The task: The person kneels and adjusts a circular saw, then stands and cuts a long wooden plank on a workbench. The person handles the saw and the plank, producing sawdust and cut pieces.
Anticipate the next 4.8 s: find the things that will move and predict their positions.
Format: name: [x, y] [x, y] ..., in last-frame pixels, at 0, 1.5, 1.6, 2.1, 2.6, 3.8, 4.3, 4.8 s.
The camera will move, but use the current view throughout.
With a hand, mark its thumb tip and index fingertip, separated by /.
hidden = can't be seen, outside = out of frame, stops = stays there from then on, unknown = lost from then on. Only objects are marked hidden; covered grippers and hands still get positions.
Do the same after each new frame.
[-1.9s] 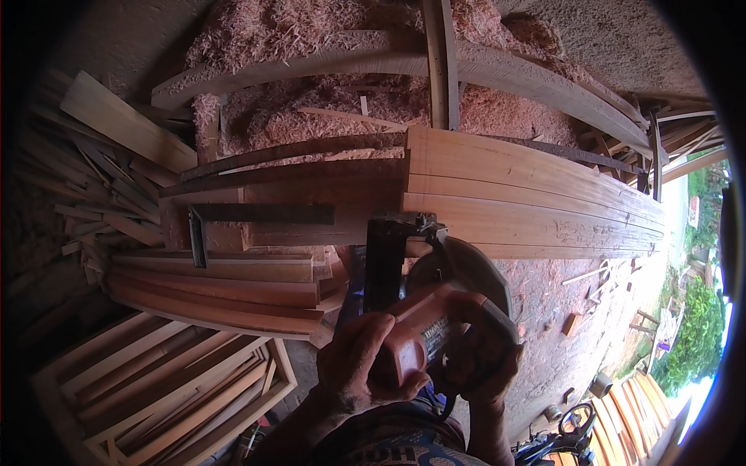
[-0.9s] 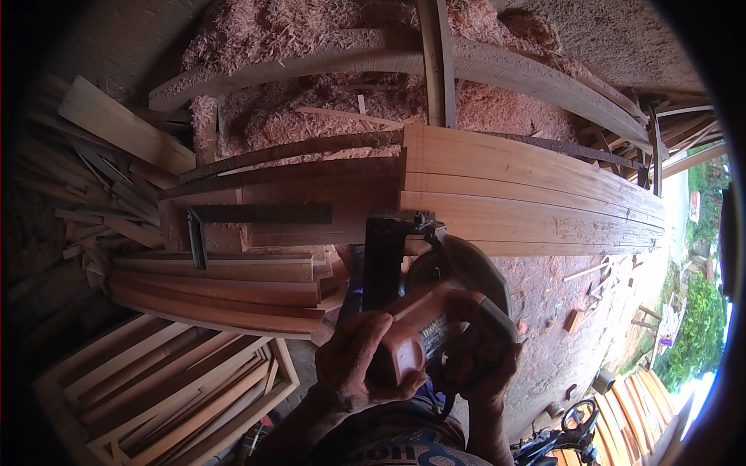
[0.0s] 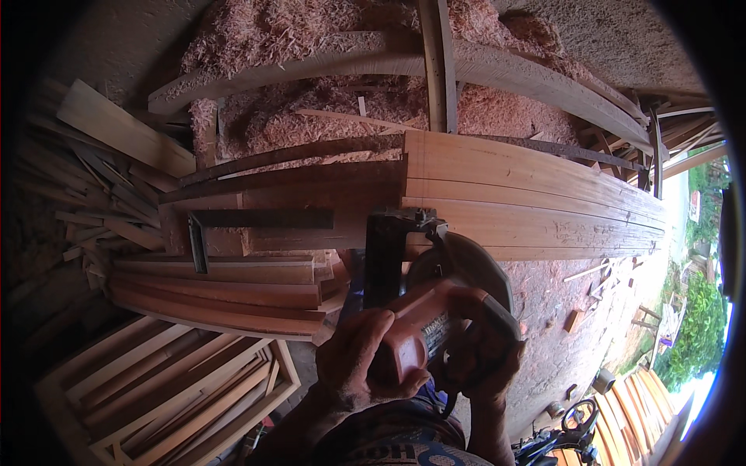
red and grey circular saw: [436, 313] [440, 291] [440, 291] [441, 283] [443, 275] [447, 260] [447, 250] [447, 242]
left hand: [423, 376]/[387, 312] [430, 358]/[390, 286] [431, 355]/[391, 286] [429, 353]/[386, 279] [433, 340]/[390, 268] [435, 332]/[388, 251] [436, 323]/[389, 241] [437, 314]/[389, 231]
right hand: [530, 343]/[471, 309] [541, 321]/[477, 288] [540, 323]/[476, 293] [539, 318]/[479, 291] [543, 311]/[485, 280] [553, 298]/[486, 272] [553, 284]/[482, 263] [555, 275]/[484, 255]

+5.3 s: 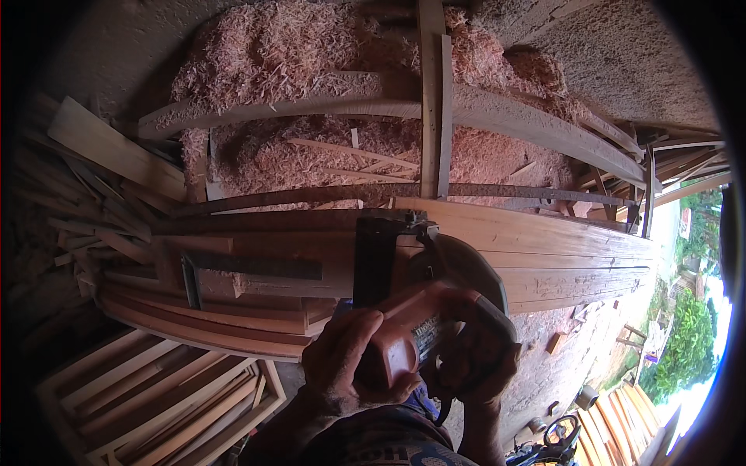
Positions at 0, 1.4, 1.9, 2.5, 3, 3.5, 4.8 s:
red and grey circular saw: [429, 315] [433, 293] [434, 284] [436, 268] [439, 259] [441, 248] [447, 219]
left hand: [416, 379]/[375, 313] [422, 362]/[377, 285] [428, 353]/[378, 275] [430, 341]/[380, 259] [435, 333]/[381, 244] [437, 322]/[382, 230] [441, 288]/[383, 191]
right hand: [531, 346]/[464, 315] [536, 325]/[469, 295] [541, 318]/[469, 290] [547, 306]/[471, 280] [549, 300]/[484, 272] [551, 291]/[488, 265] [557, 255]/[477, 237]

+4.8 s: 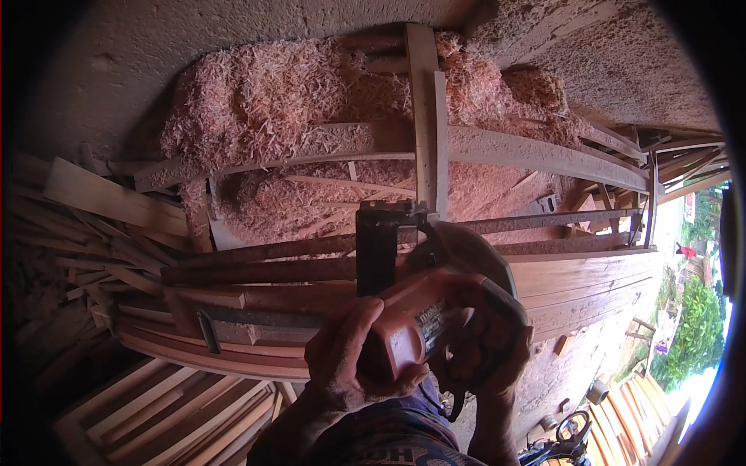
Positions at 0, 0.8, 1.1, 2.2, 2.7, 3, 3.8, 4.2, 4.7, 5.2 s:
red and grey circular saw: [436, 305] [438, 290] stops
left hand: [426, 374]/[374, 301] [425, 355]/[372, 282] [426, 355]/[370, 280] [425, 350]/[372, 273] [425, 343]/[373, 274] [425, 345]/[372, 271] [425, 339]/[375, 269] [421, 337]/[374, 266] [418, 332]/[373, 267] [417, 329]/[372, 264]
right hand: [540, 327]/[468, 304] [540, 308]/[471, 277] [539, 307]/[467, 283] [542, 300]/[468, 284] [543, 301]/[468, 283] [542, 299]/[470, 279] [540, 296]/[468, 269] [539, 294]/[467, 272] [541, 295]/[471, 262] [543, 292]/[470, 258]

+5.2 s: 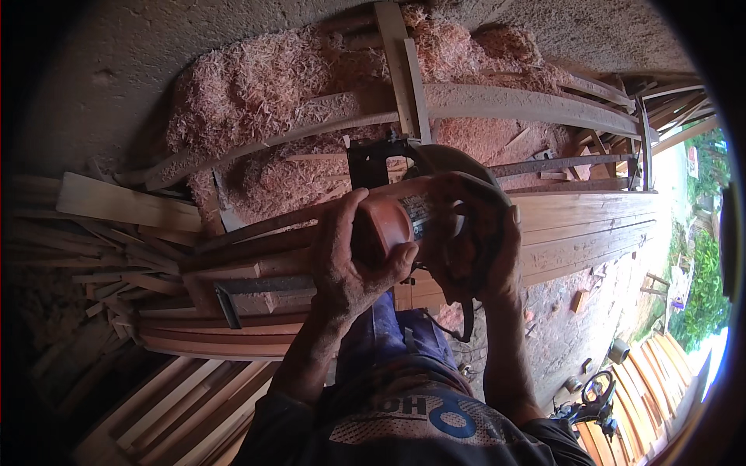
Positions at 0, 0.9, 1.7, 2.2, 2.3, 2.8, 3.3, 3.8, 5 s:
red and grey circular saw: [427, 206] [425, 216] [429, 217] [424, 216] [423, 215] [424, 218] [462, 230] [554, 322] [498, 280]
left hand: [411, 248]/[362, 189] [407, 227]/[362, 179] [395, 217]/[358, 175] [392, 217]/[351, 172] [392, 217]/[352, 171] [397, 220]/[353, 173] [435, 242]/[398, 179] [367, 246]/[360, 224] [388, 278]/[398, 263]
right hand: [523, 202]/[453, 185] [507, 190]/[453, 190] [495, 191]/[456, 183] [483, 190]/[457, 179] [481, 189]/[455, 180] [479, 194]/[459, 187] [503, 234]/[484, 239] [562, 367]/[557, 352] [507, 289]/[500, 285]

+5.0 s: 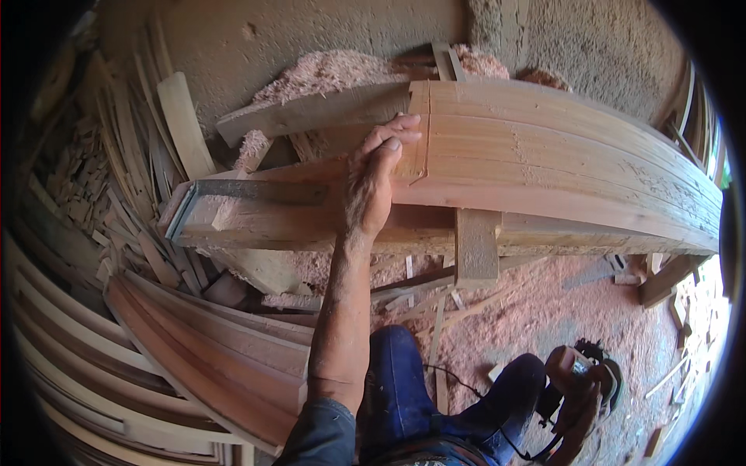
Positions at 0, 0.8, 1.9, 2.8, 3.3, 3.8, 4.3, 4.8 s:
red and grey circular saw: [579, 379] [567, 391] [548, 380] [534, 378] [542, 381] [538, 386] [570, 366] [560, 358]
right hand: [594, 389]/[582, 388] [576, 393]/[570, 388] [540, 383]/[552, 379] [515, 391]/[543, 364] [500, 386]/[532, 360] [517, 398]/[545, 367] [539, 381]/[558, 351] [517, 368]/[525, 348]

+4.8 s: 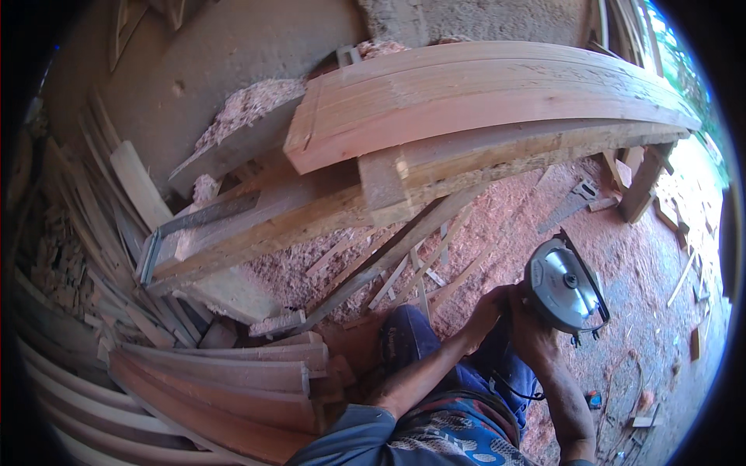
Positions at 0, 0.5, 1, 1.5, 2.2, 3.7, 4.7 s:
red and grey circular saw: [556, 289] [537, 296] [542, 299] [550, 296] stops
left hand: [504, 300]/[512, 291] [497, 263]/[506, 266] [521, 269]/[525, 256] [520, 268]/[525, 255] [522, 268]/[528, 255] [534, 266]/[535, 249] [529, 268]/[535, 254]
right hand: [513, 313]/[512, 290] [489, 324]/[491, 311] [491, 335]/[488, 314] [544, 362]/[529, 375] [541, 353]/[535, 372] [549, 349]/[555, 351] [557, 359]/[557, 353]

